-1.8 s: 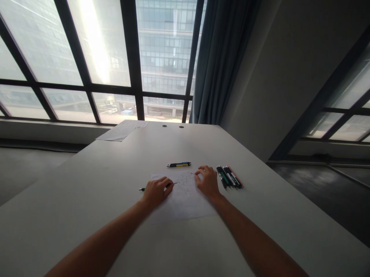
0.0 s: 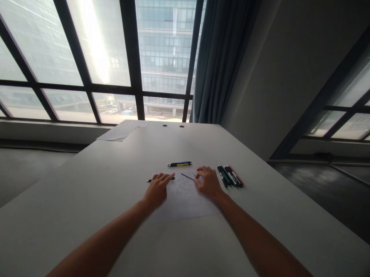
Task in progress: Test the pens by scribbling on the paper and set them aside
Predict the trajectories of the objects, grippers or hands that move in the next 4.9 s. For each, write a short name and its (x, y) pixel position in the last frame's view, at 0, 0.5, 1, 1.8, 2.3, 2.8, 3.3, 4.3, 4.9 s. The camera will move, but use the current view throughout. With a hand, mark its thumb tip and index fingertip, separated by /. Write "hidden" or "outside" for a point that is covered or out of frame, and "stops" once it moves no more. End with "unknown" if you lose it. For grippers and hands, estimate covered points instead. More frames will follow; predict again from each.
green pen: (161, 179) (168, 180) (168, 180) (167, 179) (165, 175) (165, 175) (168, 176) (171, 179) (171, 180)
thin ink refill: (190, 177) (189, 177) (189, 177) (187, 176) (189, 173) (190, 174) (181, 172) hidden hidden
small silver pen tip: hidden (198, 175) (198, 175) hidden hidden hidden hidden (190, 176) (188, 177)
left hand: (163, 186)/(177, 174) (160, 179)/(170, 174) (162, 177)/(168, 175) (164, 179)/(168, 179) (163, 176)/(167, 176) (163, 177)/(167, 176) (167, 178)/(169, 176) (168, 180)/(171, 179) (169, 181)/(172, 180)
right hand: (197, 178)/(197, 179) (212, 168)/(211, 169) (204, 171)/(204, 173) (197, 176)/(196, 178) (200, 172)/(197, 175) (200, 172)/(197, 175) (192, 173)/(193, 169) (192, 175)/(190, 178) (190, 176)/(189, 179)

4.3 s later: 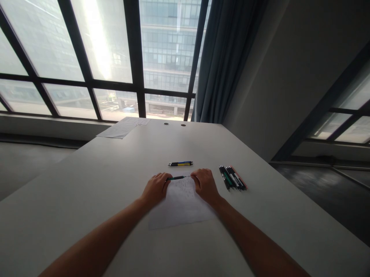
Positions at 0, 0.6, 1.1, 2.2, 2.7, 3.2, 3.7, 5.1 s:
green pen: (171, 179) (171, 180) (174, 181) (173, 181) (174, 182) (174, 182) (175, 183) (192, 179)
small silver pen tip: (191, 176) (189, 177) (188, 180) (187, 179) (187, 180) (188, 180) (190, 181) (179, 184)
right hand: (193, 175)/(192, 178) (192, 177)/(190, 180) (187, 180)/(186, 179) (191, 180)/(189, 179) (189, 181)/(187, 181) (188, 180)/(187, 179) (189, 180)/(189, 183) (184, 184)/(186, 182)

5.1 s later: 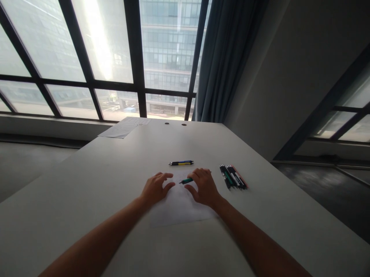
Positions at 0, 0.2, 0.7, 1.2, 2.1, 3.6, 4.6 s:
green pen: (193, 178) (194, 184) (194, 185) (198, 182) (199, 178) (195, 175) (245, 180)
scribbled sheet of paper: (183, 199) (183, 199) (183, 199) (188, 195) (195, 195) (190, 194) (187, 190)
small silver pen tip: (180, 183) (183, 193) (184, 195) (189, 190) (186, 184) (189, 191) hidden
left hand: (175, 184)/(174, 177) (173, 183)/(174, 182) (173, 185)/(174, 186) (166, 181)/(169, 181) (172, 189)/(176, 181) (180, 194)/(189, 182) (169, 184)/(172, 180)
right hand: (185, 184)/(187, 181) (183, 192)/(193, 189) (183, 194)/(193, 192) (187, 185)/(196, 185) (188, 182)/(189, 184) (199, 166)/(197, 162) (204, 164)/(202, 163)

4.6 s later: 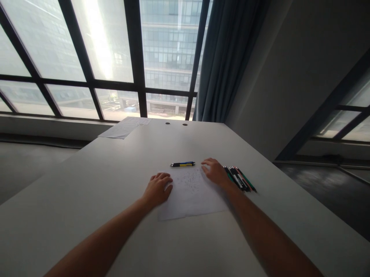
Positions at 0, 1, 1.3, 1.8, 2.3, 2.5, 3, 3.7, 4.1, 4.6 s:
yellow and black pen: (183, 165) (173, 178) (174, 180) (181, 180) (185, 183) (184, 182) (180, 181) (172, 181) (171, 186) (171, 185)
small silver pen tip: hidden (163, 165) (186, 171) hidden hidden hidden hidden (185, 180) stops
left hand: (171, 186)/(173, 182) (172, 175)/(175, 177) (175, 182)/(177, 177) (175, 183)/(177, 181) (180, 191)/(183, 189) (180, 189)/(181, 185) (177, 185)/(175, 180) (179, 188)/(182, 180) (176, 187)/(179, 185) (175, 185)/(176, 185)
right hand: (206, 165)/(204, 164) (178, 187)/(178, 183) (188, 177)/(187, 172) (192, 177)/(190, 175) (193, 180)/(189, 177) (193, 179)/(189, 175) (192, 178)/(188, 177) (185, 179)/(184, 185) (183, 183)/(184, 191) (183, 184)/(184, 181)

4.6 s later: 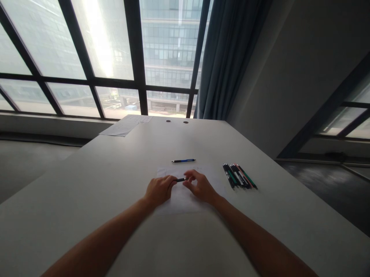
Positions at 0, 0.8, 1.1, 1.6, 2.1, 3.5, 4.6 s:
yellow and black pen: (172, 182) (171, 181) (171, 181) (171, 181) (171, 182) (162, 182) (160, 181)
small silver pen tip: (186, 178) (185, 177) (186, 178) (206, 167) hidden (206, 168) hidden
right hand: (184, 181)/(184, 178) (187, 177)/(186, 176) (187, 178)/(186, 177) (210, 168)/(204, 168) (202, 170)/(198, 167) (183, 182)/(183, 182) (198, 175)/(194, 173)

